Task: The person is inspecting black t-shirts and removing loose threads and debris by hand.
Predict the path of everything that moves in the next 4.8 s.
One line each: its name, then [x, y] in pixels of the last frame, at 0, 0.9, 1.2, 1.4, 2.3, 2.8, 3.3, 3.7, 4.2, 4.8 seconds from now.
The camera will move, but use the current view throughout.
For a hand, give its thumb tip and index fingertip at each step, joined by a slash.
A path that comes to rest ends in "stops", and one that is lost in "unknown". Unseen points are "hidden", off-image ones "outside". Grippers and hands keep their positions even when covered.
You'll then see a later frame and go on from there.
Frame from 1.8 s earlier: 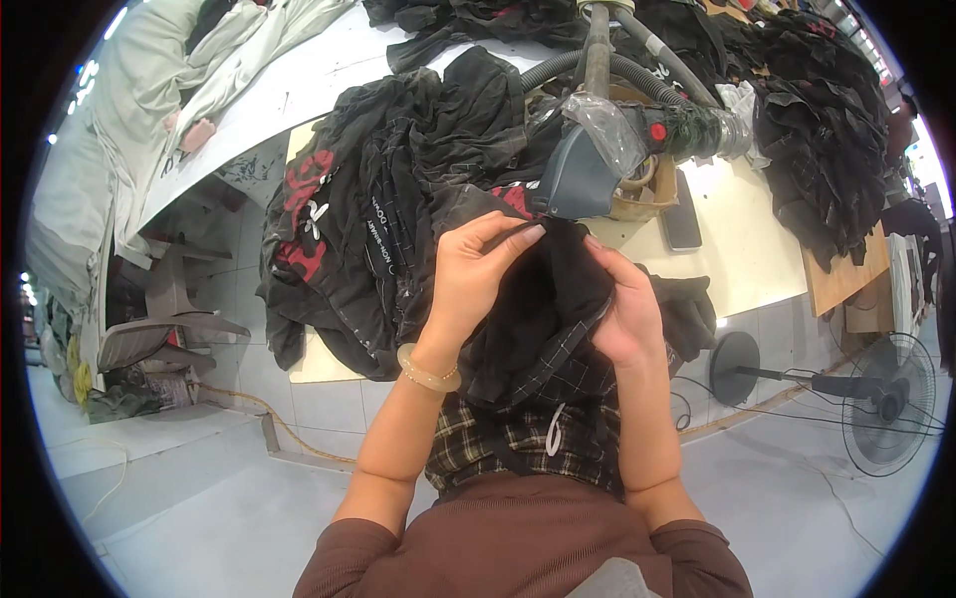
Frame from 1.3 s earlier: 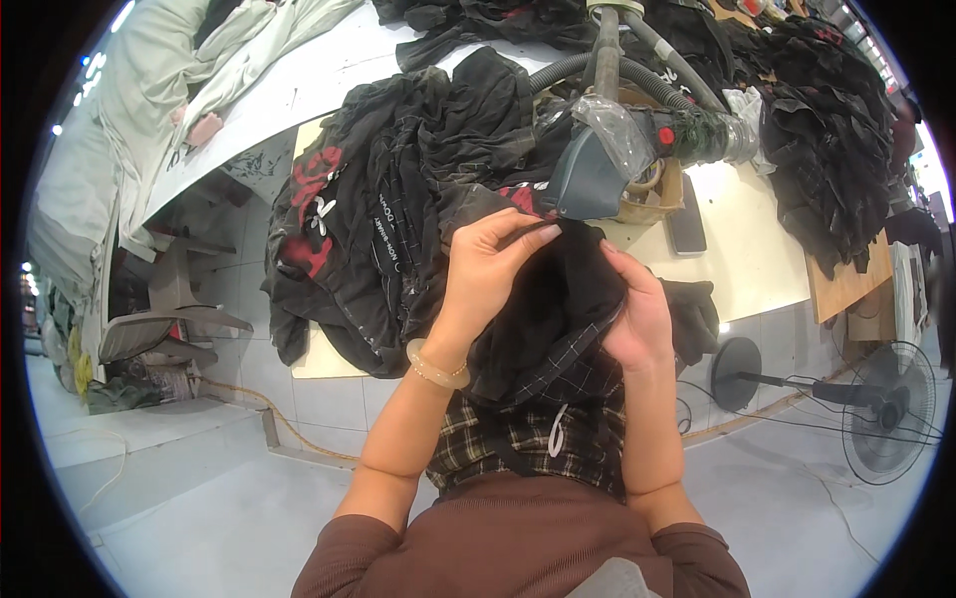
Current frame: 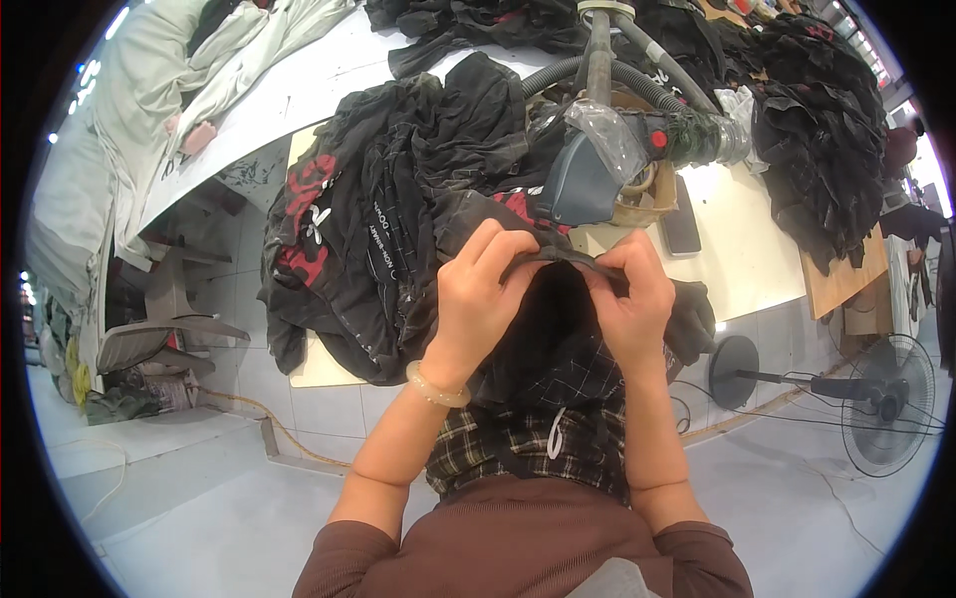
black printed t-shirt: [556, 332] [562, 326] [562, 326] [561, 329] [590, 333] [589, 350] [570, 326] [568, 322] [555, 336] [544, 331]
left hand: [537, 260]/[530, 249] [531, 234]/[520, 228] [531, 232]/[519, 227] [536, 232]/[522, 227] [419, 284]/[421, 276] [456, 333]/[460, 301] [417, 290]/[435, 276] [432, 287]/[445, 278] [538, 296]/[543, 258] [530, 255]/[525, 235]
right hand: [582, 266]/[602, 264] [578, 239]/[605, 250] [582, 242]/[609, 256] [583, 243]/[612, 260] [787, 308]/[793, 303] [698, 303]/[694, 285] [712, 264]/[697, 260] [694, 263]/[687, 250] [557, 283]/[560, 258] [561, 273]/[564, 255]

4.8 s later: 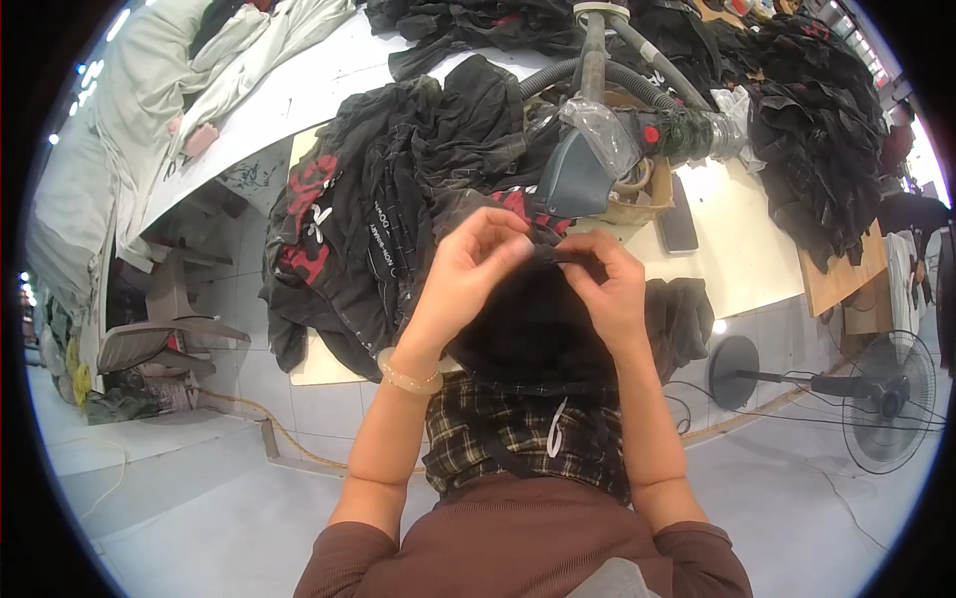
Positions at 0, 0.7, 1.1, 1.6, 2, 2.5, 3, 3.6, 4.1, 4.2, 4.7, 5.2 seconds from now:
black printed t-shirt: [541, 326] [540, 316] [542, 314] [552, 325] [548, 331] [789, 264] [846, 125] hidden hidden hidden hidden hidden
black printed t-shirt: [481, 205] [481, 205] [481, 205] [481, 205] [481, 205] [481, 205] [500, 277] [508, 286] [411, 397] [519, 466] [508, 333] [489, 327]
left hand: [527, 250]/[522, 232] [534, 229]/[526, 226] [526, 240]/[521, 224] [519, 282]/[515, 269] [481, 325]/[459, 349] [439, 354]/[414, 333] [498, 313]/[475, 260] [436, 296]/[434, 280] [257, 362]/[264, 298] [251, 353]/[262, 301] [359, 250]/[354, 245] [597, 349]/[593, 335]
right hand: [558, 269]/[560, 251] [555, 226]/[568, 246] [567, 242]/[576, 234] [616, 284]/[628, 283] [566, 372]/[575, 300] [864, 206]/[857, 175] [755, 249]/[736, 232] [590, 328]/[580, 296] [624, 392]/[599, 388] [706, 472]/[688, 475] [639, 278]/[627, 286] [632, 292]/[631, 302]

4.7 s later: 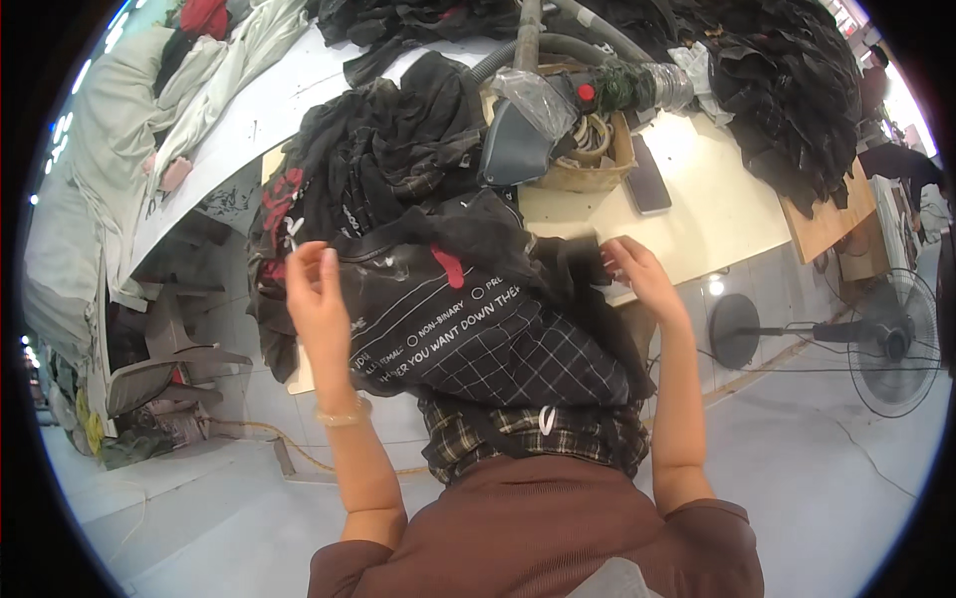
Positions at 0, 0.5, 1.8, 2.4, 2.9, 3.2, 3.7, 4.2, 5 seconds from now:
black printed t-shirt: [485, 314] [467, 312] [446, 298] [461, 322] [472, 316] [472, 309] stops
left hand: [331, 252]/[326, 248] [576, 319]/[571, 305] [489, 284]/[489, 284] [468, 257]/[496, 263] [516, 280]/[504, 224] [487, 228]/[463, 216] [493, 222]/[485, 215] [486, 217]/[478, 217] [486, 209]/[476, 209]
right hand: [613, 244]/[604, 254] [607, 257]/[608, 269] [571, 282]/[566, 294] [522, 283]/[522, 270] [584, 214]/[565, 212] [578, 202]/[559, 195] [572, 197]/[538, 192] [573, 192]/[539, 186] [575, 198]/[539, 194]

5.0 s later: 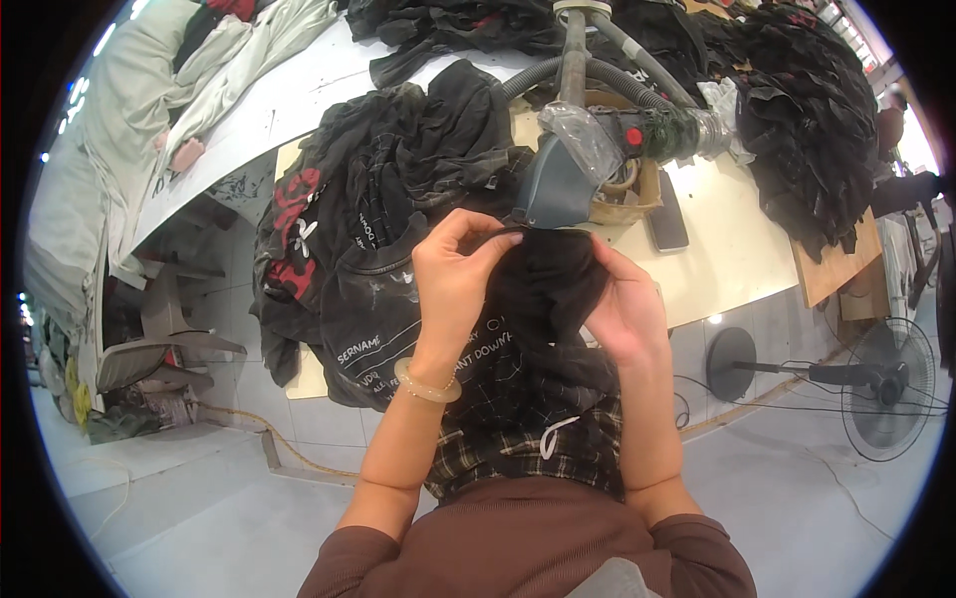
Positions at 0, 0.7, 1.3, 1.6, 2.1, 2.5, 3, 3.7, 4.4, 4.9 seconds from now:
left hand: [515, 238]/[505, 237] [536, 285]/[512, 268] [510, 252]/[491, 247] [516, 252]/[490, 251] [525, 240]/[489, 240] [510, 248]/[480, 260] [516, 239]/[483, 256] [519, 280]/[490, 307] [459, 218]/[438, 204] [379, 259]/[369, 240]
right hand: [605, 236]/[571, 229] [610, 263]/[602, 259] [605, 264]/[613, 251] [567, 261]/[595, 259] [578, 251]/[604, 256] [581, 253]/[601, 256] [584, 247]/[604, 250] [608, 284]/[626, 284] [654, 258]/[635, 249] [701, 259]/[678, 256]

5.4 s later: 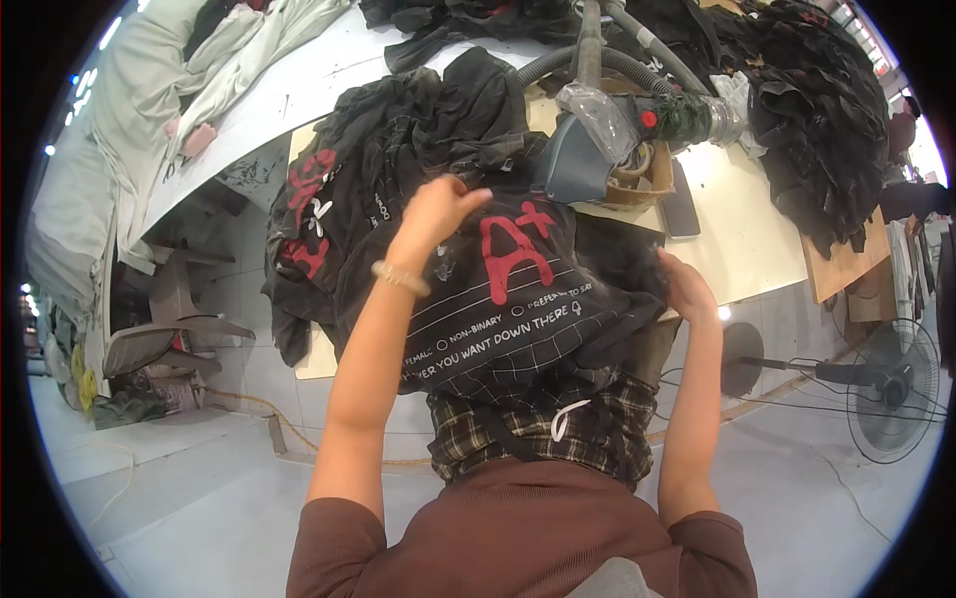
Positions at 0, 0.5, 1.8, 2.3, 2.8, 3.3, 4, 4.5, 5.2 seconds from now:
black printed t-shirt: [500, 299] [529, 301] [501, 333] [512, 316] [509, 316] [510, 314] [517, 317] [492, 305] [515, 311]
left hand: [479, 201]/[455, 197] [415, 319]/[403, 319] [524, 307]/[529, 253] [525, 263]/[503, 235] [525, 248]/[524, 227] [541, 219]/[540, 216] [545, 230]/[538, 219] [535, 335]/[503, 252] [516, 276]/[532, 233]
right hand: [667, 238]/[647, 256] [689, 311]/[681, 296] [544, 313]/[543, 287] [570, 230]/[563, 237] [560, 244]/[560, 240] [554, 252]/[564, 258] [569, 255]/[582, 254] [550, 311]/[581, 269] [560, 291]/[576, 256]

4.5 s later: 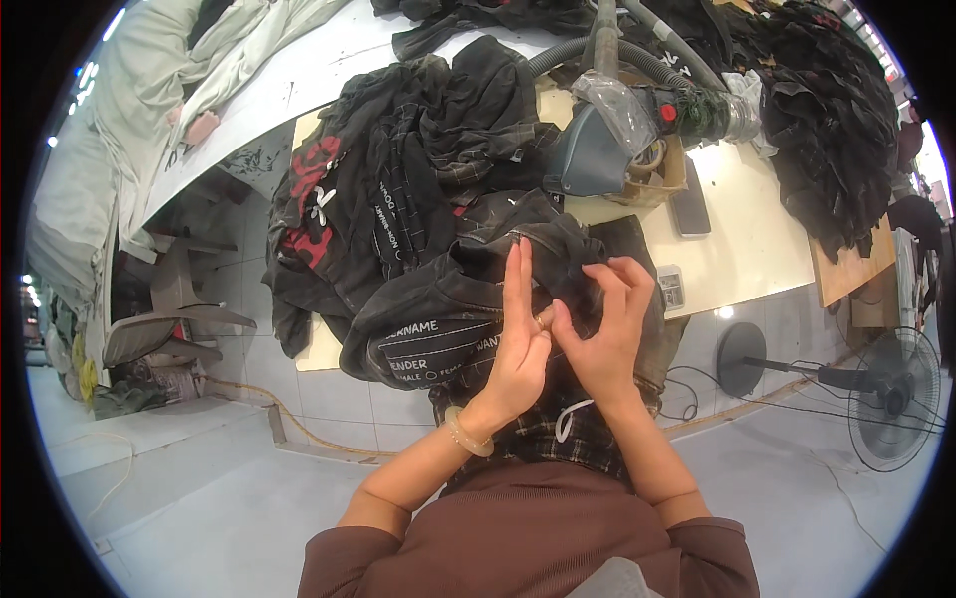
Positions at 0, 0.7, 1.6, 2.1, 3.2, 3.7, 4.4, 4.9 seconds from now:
black printed t-shirt: [500, 299] [523, 306] [514, 309] [521, 314] [526, 316] [530, 326] [534, 322] [530, 314]
left hand: [544, 332]/[513, 245] [525, 270]/[543, 226] [528, 297]/[522, 283] [532, 272]/[531, 244] [536, 264]/[544, 260] [533, 257]/[525, 241] [558, 282]/[550, 265] [551, 245]/[546, 228]
right hand: [560, 307]/[593, 265] [570, 286]/[588, 251] [543, 239]/[542, 239] [605, 259]/[593, 270] [603, 275]/[599, 262] [621, 279]/[614, 244] [576, 266]/[582, 262] [576, 237]/[603, 224]

